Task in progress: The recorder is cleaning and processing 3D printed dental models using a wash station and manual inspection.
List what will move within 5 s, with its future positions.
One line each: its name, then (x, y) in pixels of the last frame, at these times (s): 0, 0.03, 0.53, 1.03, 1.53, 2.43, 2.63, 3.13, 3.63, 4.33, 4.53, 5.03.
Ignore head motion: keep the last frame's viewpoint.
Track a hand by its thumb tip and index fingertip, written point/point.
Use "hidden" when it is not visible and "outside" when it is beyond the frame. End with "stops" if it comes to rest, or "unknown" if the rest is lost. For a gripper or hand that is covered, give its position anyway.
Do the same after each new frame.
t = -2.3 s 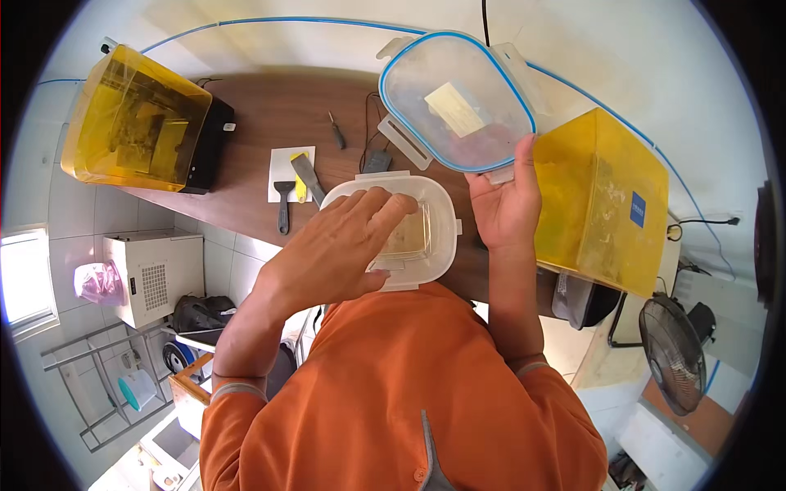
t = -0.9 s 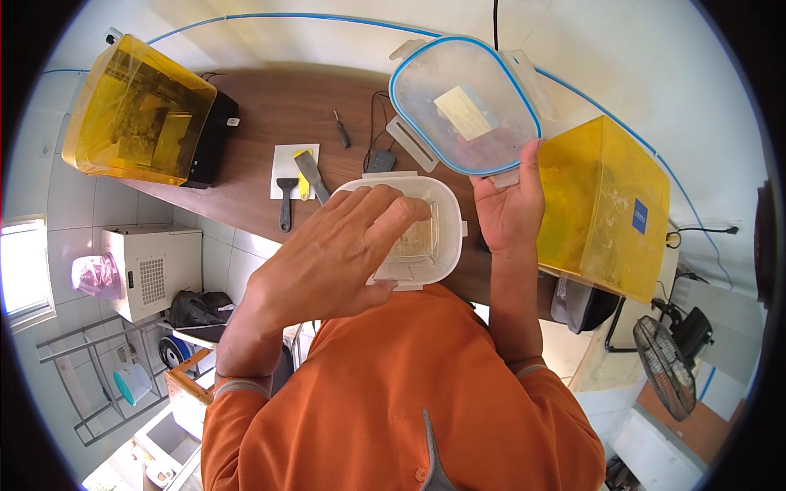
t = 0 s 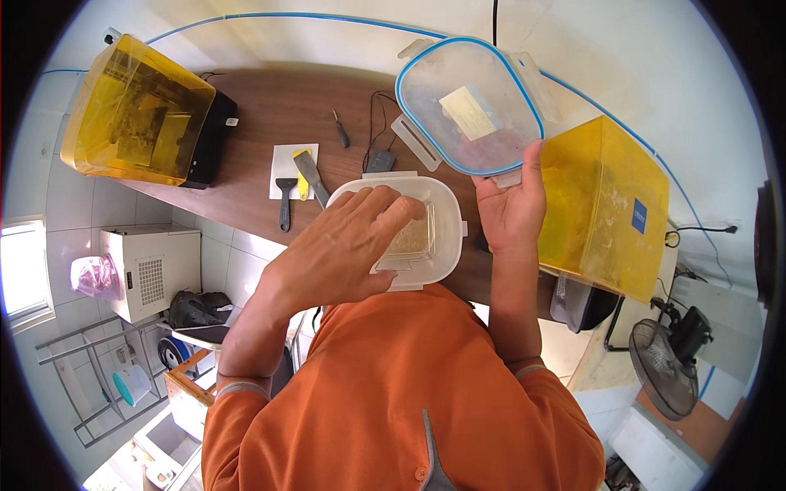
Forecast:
clear lid with blue rim and yellow label: (469, 107) (469, 107) (469, 106) (468, 105) (474, 108) (470, 108) (460, 124) (420, 189) (412, 224) (402, 227) stops
wire wash basket: (404, 232) (404, 233) (412, 239) (405, 233) (405, 233) (403, 232) (402, 231) (375, 240) hidden hidden hidden hidden
left hand: (384, 265)/(412, 215) (385, 265)/(413, 216) (382, 279)/(412, 222) (382, 271)/(409, 221) (385, 267)/(411, 219) (387, 263)/(411, 213) (390, 266)/(411, 214) (262, 153)/(323, 157) (343, 214)/(345, 181) (344, 230)/(337, 199) (344, 230)/(339, 200) (332, 235)/(311, 221)

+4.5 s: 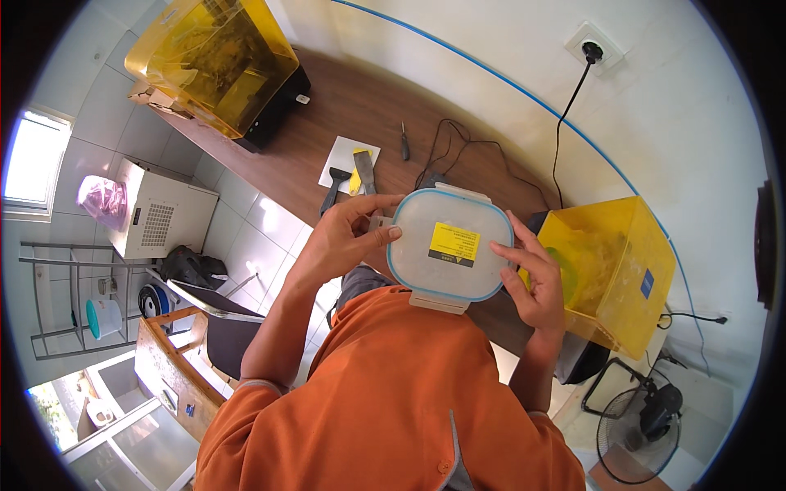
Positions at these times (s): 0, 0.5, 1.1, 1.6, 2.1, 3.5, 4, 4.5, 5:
clear lid with blue rim and yellow label: (451, 244) (451, 244) (450, 243) (472, 247) (484, 254) (453, 242) (491, 223) (520, 199) (520, 196)
translucent plastic wash container: (440, 292) (440, 292) (443, 268) (450, 261) (452, 259) (427, 249) (467, 232) (477, 221) (482, 218)
left hand: (397, 233)/(397, 204) (383, 234)/(367, 215) (389, 239)/(380, 236) (424, 301)/(490, 232) (414, 289)/(491, 223) (372, 213)/(385, 197) (449, 246)/(431, 214) (486, 226)/(451, 192) (420, 269)/(415, 255)
right hand: (506, 270)/(496, 245) (504, 250)/(511, 224) (514, 247)/(486, 227) (495, 293)/(484, 229) (479, 289)/(482, 227) (435, 296)/(423, 274) (520, 253)/(491, 237) (475, 315)/(481, 303) (546, 352)/(567, 352)

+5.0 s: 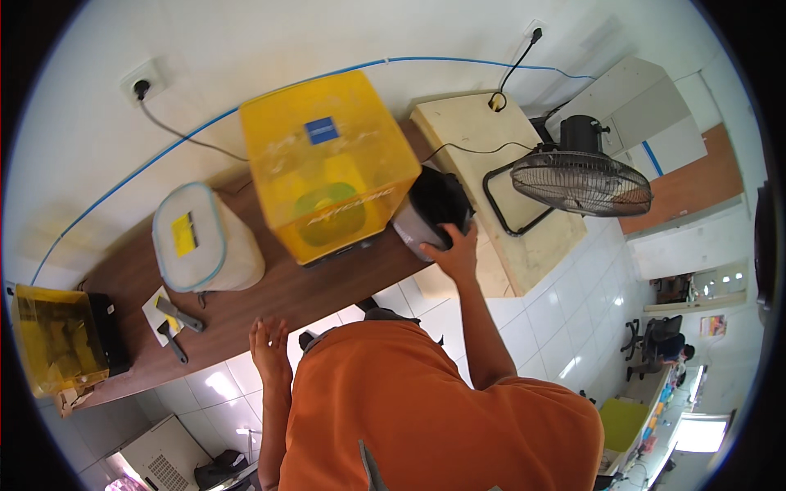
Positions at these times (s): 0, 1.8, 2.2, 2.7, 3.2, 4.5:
gray zippered pouch: (432, 212) (363, 114) (206, 400) (167, 438) (148, 427) (119, 469)
left hand: (258, 323)/(255, 316) (275, 352)/(149, 331) (215, 415)/(173, 387) (182, 453)/(181, 451) (160, 442)/(159, 438) (152, 452)/(144, 455)
right hand: (423, 246)/(440, 224) (524, 133)/(520, 84) (230, 366)/(210, 367) (210, 403)/(196, 393) (177, 399)/(169, 391) (137, 417)/(138, 407)

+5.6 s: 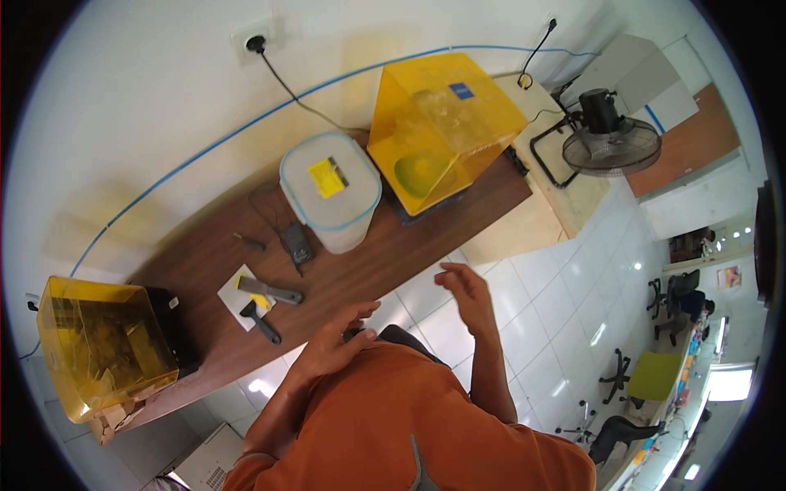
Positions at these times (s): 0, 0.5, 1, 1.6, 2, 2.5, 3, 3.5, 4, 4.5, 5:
yellow cover with blue sticker: (440, 129) (440, 129) (411, 139) (441, 77) (531, 119) (495, 124) (480, 129) (480, 139) (493, 130) stops
clear round plate with white printed pieces: (421, 174) (421, 174) (421, 174) (421, 174) (421, 174) (421, 174) (421, 174) (418, 179) (439, 170) (440, 251) (354, 356)
left hand: (372, 333)/(374, 306) (374, 216)/(369, 211) (374, 203)/(366, 198) (400, 155)/(384, 150) (503, 173)/(460, 157) (477, 153)/(455, 153) (471, 161)/(447, 161) (443, 190)/(400, 159) (461, 190)/(408, 160) (463, 259)/(397, 248) (363, 360)/(343, 356)
right hand: (448, 275)/(441, 268) (487, 152)/(470, 150) (444, 160)/(429, 160) (473, 119)/(454, 115) (535, 145)/(517, 138) (518, 136)/(504, 131) (507, 139)/(494, 136) (531, 134)/(514, 129) (618, 147)/(590, 120) (447, 242)/(414, 217) (315, 322)/(310, 319)

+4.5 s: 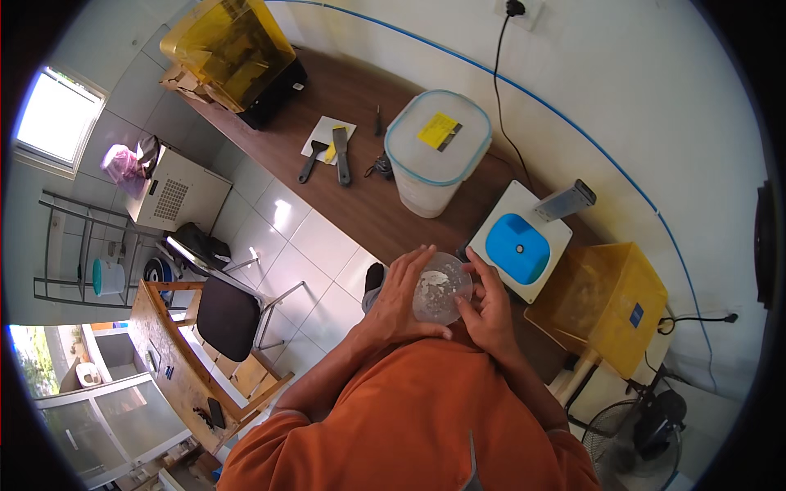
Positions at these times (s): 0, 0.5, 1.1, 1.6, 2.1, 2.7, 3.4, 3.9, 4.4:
clear round plate with white printed pieces: (438, 288) (316, 253) (307, 244) (345, 229) (352, 227) (352, 226) (352, 229) stops
metal scraper with gray handle: (341, 155) (341, 155) (350, 153) (342, 205) (352, 232) (347, 230) (348, 227) (347, 231) (356, 231)
left hand: (445, 324)/(427, 245) (315, 262)/(315, 245) (295, 237)/(308, 237) (329, 219)/(349, 226) (338, 217)/(348, 228) stops
right hand: (457, 298)/(468, 251) (335, 206)/(337, 201) (354, 174)/(363, 152) (358, 237)/(351, 207) (363, 270)/(353, 242) (352, 270)/(352, 238) (350, 263)/(354, 234) (350, 260)/(354, 236) (359, 261)/(362, 236)

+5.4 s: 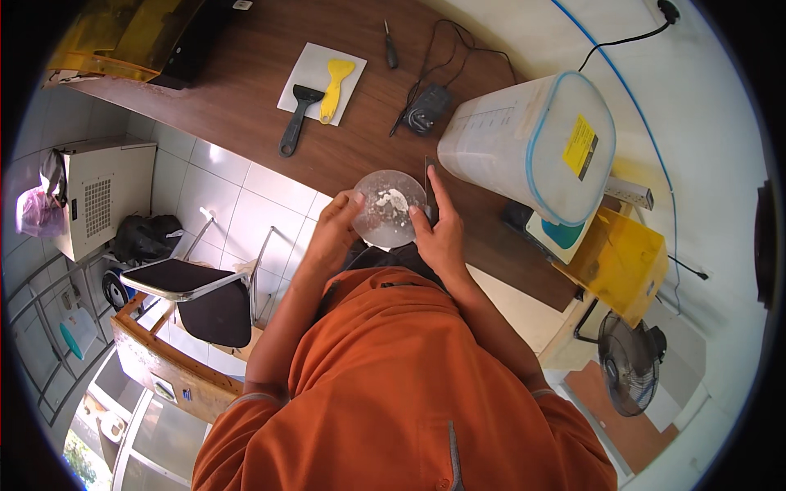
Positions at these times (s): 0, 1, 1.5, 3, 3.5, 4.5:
clear round plate with white printed pieces: (389, 209) (386, 207) (375, 193) (388, 201) (386, 193) (392, 220)
metal scraper with gray handle: (430, 190) (424, 194) (417, 213) (426, 221) (424, 218) (419, 225)
left hand: (364, 196)/(369, 194) (396, 219)/(388, 201) (380, 204)/(377, 195) (391, 216)/(392, 207) (393, 208)/(393, 203) (377, 213)/(386, 204)
right hand: (412, 210)/(429, 170) (408, 211)/(425, 172) (417, 238)/(403, 203) (426, 248)/(413, 214) (422, 252)/(414, 211) (425, 244)/(415, 211)

